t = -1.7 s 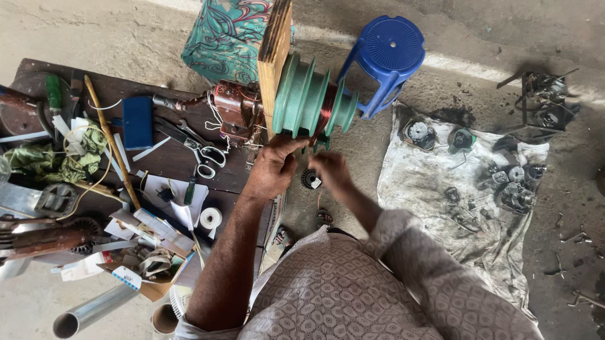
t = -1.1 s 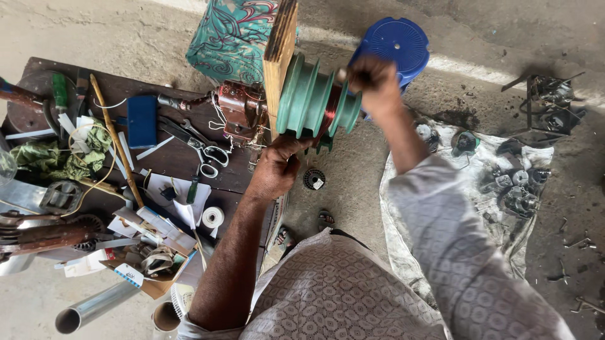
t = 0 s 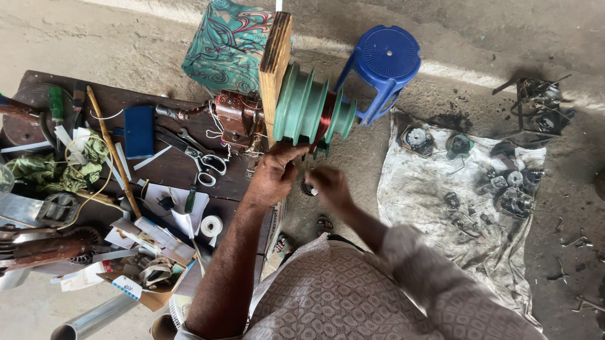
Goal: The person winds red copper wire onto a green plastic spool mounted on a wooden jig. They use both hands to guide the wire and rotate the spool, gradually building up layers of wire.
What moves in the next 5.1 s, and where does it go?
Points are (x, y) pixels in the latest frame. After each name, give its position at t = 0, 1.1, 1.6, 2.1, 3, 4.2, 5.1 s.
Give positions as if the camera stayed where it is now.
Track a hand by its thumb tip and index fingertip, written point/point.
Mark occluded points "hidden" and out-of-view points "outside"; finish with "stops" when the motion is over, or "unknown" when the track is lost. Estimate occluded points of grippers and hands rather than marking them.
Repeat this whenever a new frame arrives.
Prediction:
right hand: (302, 168)/(306, 178) (336, 165)/(342, 176) (312, 167)/(314, 178) (340, 62)/(353, 66) (343, 66)/(345, 62) (301, 199)/(311, 202) (308, 191)/(325, 194)

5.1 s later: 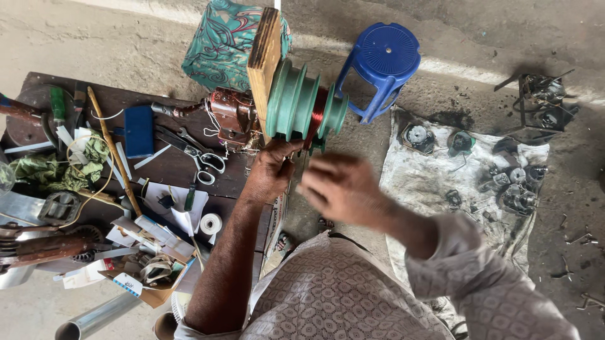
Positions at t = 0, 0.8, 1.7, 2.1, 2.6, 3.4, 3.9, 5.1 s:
left hand: (290, 163)/(305, 144) outside outside/(446, 338) (292, 241)/(293, 217) (267, 255)/(262, 241) (218, 150)/(214, 137) (297, 20)/(307, 19) (299, 13)/(296, 41)
right hand: (301, 186)/(317, 189) (302, 191)/(312, 195) (332, 97)/(354, 90) (327, 145)/(328, 149) (331, 110)/(358, 109) (302, 177)/(319, 184) (342, 104)/(336, 102) (311, 188)/(319, 197)

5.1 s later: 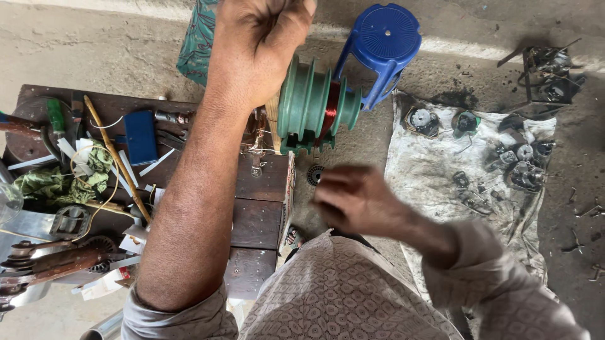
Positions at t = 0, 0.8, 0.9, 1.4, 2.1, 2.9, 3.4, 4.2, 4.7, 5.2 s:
left hand: (302, 3)/(300, 35) outside/(297, 33) outside/(294, 34) (300, 3)/(300, 34) (295, 1)/(298, 32) (294, 9)/(298, 32) (293, 5)/(300, 17) (290, 5)/(300, 19) (289, 2)/(295, 28) (292, 3)/(300, 27)
right hand: (322, 187)/(332, 196) (328, 172)/(345, 176) (345, 124)/(370, 121) (314, 175)/(322, 184) (322, 152)/(325, 159) (315, 163)/(320, 173) (338, 79)/(345, 80) (335, 88)/(339, 87) (341, 128)/(353, 124) (314, 169)/(320, 179)

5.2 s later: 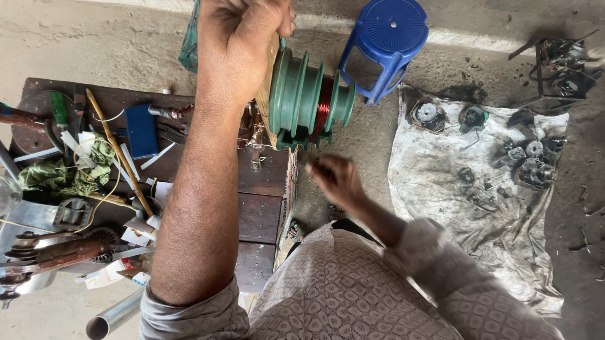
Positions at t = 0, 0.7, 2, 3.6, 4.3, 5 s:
left hand: outside/(286, 16) outside/(285, 19) (296, 27)/(289, 40) (288, 25)/(292, 31) (282, 25)/(289, 33) (279, 23)/(289, 25)
right hand: (310, 164)/(316, 174) (322, 113)/(323, 106) (319, 140)/(328, 143) (335, 92)/(334, 91) (334, 60)/(349, 58) (324, 142)/(335, 143)

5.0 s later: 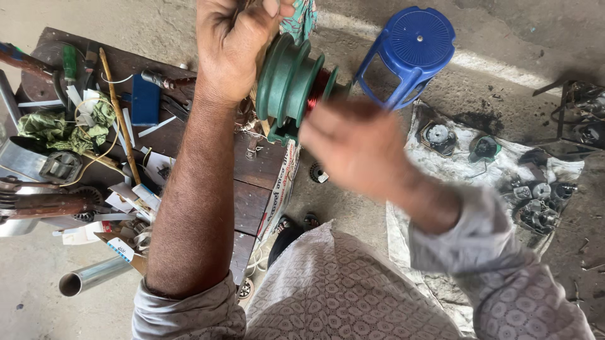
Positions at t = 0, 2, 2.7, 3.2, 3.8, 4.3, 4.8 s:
right hand: (309, 139)/(320, 142) (339, 75)/(341, 76) (341, 45)/(359, 49) (288, 182)/(296, 186) (318, 135)/(318, 141) (345, 57)/(360, 54) (286, 183)/(293, 188)

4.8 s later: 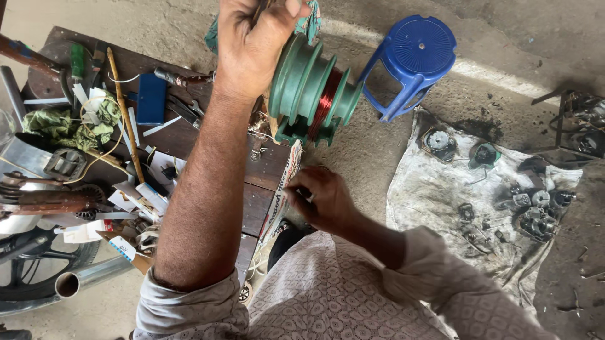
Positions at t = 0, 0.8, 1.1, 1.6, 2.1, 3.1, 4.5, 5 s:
red copper wire: (326, 101) (330, 101) (329, 100) (353, 102) (346, 101) (349, 105) (359, 104) (348, 106)
left hand: (291, 4)/(299, 5) (297, 5)/(302, 12) (300, 7)/(307, 2) (310, 14)/(309, 6) (311, 9)/(306, 25) (314, 11)/(315, 13) (315, 17)/(317, 6) (314, 14)/(318, 10)
right hand: (291, 181)/(298, 187) (304, 161)/(306, 172) (300, 149)/(307, 147) (367, 70)/(350, 79) (290, 179)/(294, 185) (372, 15)/(386, 18) (342, 77)/(347, 82) (298, 162)/(303, 170)

